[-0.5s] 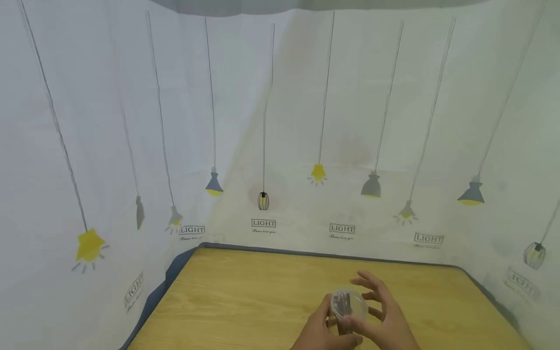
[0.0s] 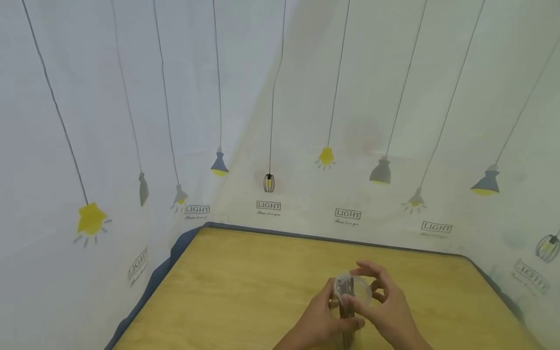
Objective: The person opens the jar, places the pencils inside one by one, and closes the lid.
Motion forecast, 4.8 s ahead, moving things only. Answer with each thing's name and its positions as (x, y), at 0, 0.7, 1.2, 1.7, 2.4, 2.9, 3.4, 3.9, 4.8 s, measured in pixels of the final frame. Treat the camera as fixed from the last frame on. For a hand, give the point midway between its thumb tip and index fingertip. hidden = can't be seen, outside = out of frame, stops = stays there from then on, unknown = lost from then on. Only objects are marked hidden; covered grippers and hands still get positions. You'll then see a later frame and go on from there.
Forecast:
right hand: (349, 273) (354, 274) (353, 272) (340, 275) (337, 273) (350, 273) (345, 275) (354, 271) (357, 270)

